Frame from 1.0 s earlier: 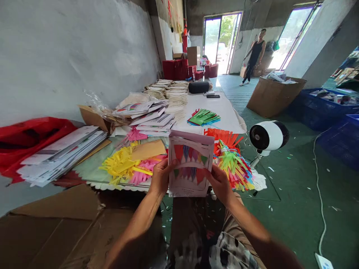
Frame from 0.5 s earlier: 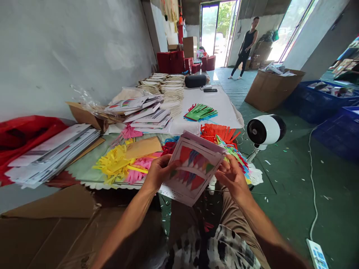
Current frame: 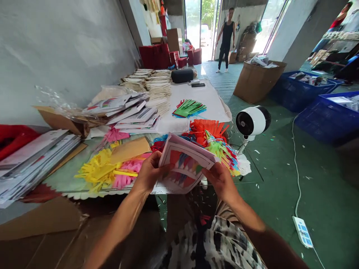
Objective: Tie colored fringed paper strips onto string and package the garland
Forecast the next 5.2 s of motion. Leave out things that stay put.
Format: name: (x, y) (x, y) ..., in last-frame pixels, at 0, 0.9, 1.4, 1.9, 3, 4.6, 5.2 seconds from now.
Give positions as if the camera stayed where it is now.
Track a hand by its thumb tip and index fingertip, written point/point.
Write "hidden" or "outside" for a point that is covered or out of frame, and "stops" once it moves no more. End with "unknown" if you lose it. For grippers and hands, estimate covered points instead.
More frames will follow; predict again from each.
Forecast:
white printed garland package: (186, 164) (181, 149) (180, 150) (180, 150) (180, 150) (191, 155) (198, 161)
multicolored paper tassel garland: (224, 154) (224, 154) (240, 130) (209, 147) (205, 161) hidden hidden
left hand: (175, 167)/(165, 162) (191, 146)/(191, 141) (202, 158)/(199, 153) (198, 161)/(196, 164) (192, 161)/(193, 161) (190, 161)/(190, 159) (191, 167)/(195, 163)
right hand: (202, 170)/(199, 164) (222, 143)/(208, 143) (241, 151)/(241, 145) (207, 162)/(206, 157) (206, 169)/(200, 167) unknown

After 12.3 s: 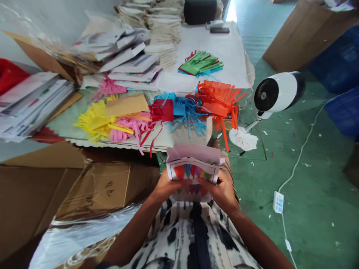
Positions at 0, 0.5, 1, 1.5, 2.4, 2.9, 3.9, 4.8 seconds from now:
white printed garland package: (193, 173) (199, 178) (207, 181) (212, 184) (214, 189) stops
left hand: (191, 184)/(187, 181) (199, 185)/(194, 181) (187, 171)/(182, 157) (194, 162)/(193, 164) (205, 161)/(210, 162) (209, 169)/(214, 165) (203, 164)/(203, 159) (205, 162)/(206, 159)
right hand: (198, 178)/(201, 175) (212, 176)/(214, 164) (220, 182)/(233, 165) (240, 177)/(236, 172) (241, 175)/(241, 173) (240, 176)/(239, 175) (242, 175)/(238, 171) (243, 174)/(239, 168)

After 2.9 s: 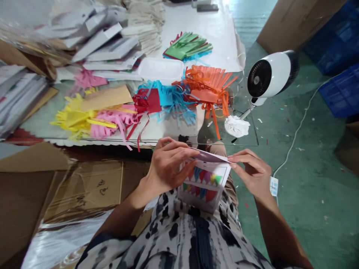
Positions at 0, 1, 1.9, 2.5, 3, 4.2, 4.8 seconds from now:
left hand: (196, 158)/(201, 154) (190, 154)/(190, 149) (192, 152)/(194, 149) (197, 151)/(195, 152) (194, 146)/(188, 151) (210, 155)/(210, 156) (211, 157)/(223, 154)
right hand: (230, 164)/(229, 162) (232, 162)/(227, 158) (233, 161)/(229, 155) (233, 163)/(226, 157) (225, 166)/(222, 153) (221, 161)/(219, 142) (218, 161)/(217, 142)

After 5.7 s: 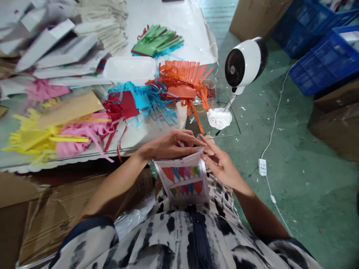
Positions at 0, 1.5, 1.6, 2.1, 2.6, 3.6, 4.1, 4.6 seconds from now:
white printed garland package: (183, 177) (186, 179) (185, 179) (188, 179) (189, 178) (193, 176) (181, 172) (182, 171)
left hand: (197, 153)/(206, 148) (190, 156)/(202, 152) (189, 156)/(200, 153) (190, 154)/(204, 153) (192, 158)/(201, 155) (189, 162)/(192, 148) (170, 158)/(175, 144) (169, 148)/(177, 144)
right hand: (201, 157)/(200, 135) (203, 161)/(207, 149) (203, 162)/(208, 154) (205, 159)/(209, 154) (206, 161)/(209, 154) (202, 157)/(196, 154) (184, 159)/(183, 144) (190, 154)/(186, 136)

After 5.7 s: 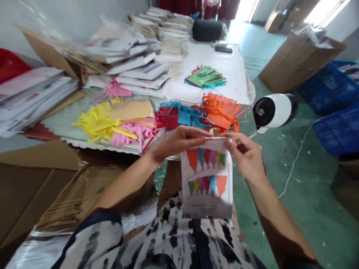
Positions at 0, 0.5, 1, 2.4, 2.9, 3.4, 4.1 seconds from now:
white printed garland package: (207, 178) (210, 146) (206, 158) stops
tan glossy sticker sheet: (132, 110) (140, 109) (142, 97) (253, 159) (270, 168) (271, 163) (262, 176)
left hand: (206, 141)/(211, 136) (135, 105)/(136, 101) (149, 111)/(157, 103) (236, 132)/(232, 131) (261, 147)/(259, 131) (259, 151)/(259, 144) (273, 152)/(263, 145)
right hand: (224, 142)/(221, 138) (216, 115)/(217, 113) (192, 111)/(182, 122) (288, 165)/(283, 162) (312, 178)/(343, 167) (311, 176)/(315, 170) (321, 180)/(316, 173)

